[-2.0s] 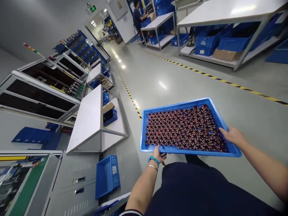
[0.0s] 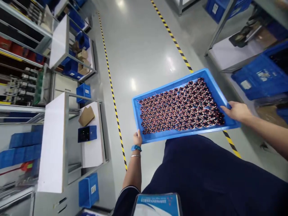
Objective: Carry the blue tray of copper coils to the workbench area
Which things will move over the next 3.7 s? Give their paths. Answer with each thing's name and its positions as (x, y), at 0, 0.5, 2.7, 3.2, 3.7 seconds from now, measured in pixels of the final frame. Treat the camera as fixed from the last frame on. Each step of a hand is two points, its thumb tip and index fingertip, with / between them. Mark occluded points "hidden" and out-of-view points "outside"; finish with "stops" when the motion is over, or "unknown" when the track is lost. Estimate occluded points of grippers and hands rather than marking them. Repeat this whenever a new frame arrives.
blue tray of copper coils: (180, 108) (191, 96) (188, 94) (185, 91) (188, 92)
left hand: (138, 129)/(140, 136) (138, 117)/(139, 124) (137, 107)/(138, 115) (137, 106)/(139, 115) (140, 104)/(141, 112)
right hand: (221, 108)/(228, 110) (233, 87)/(238, 90) unknown

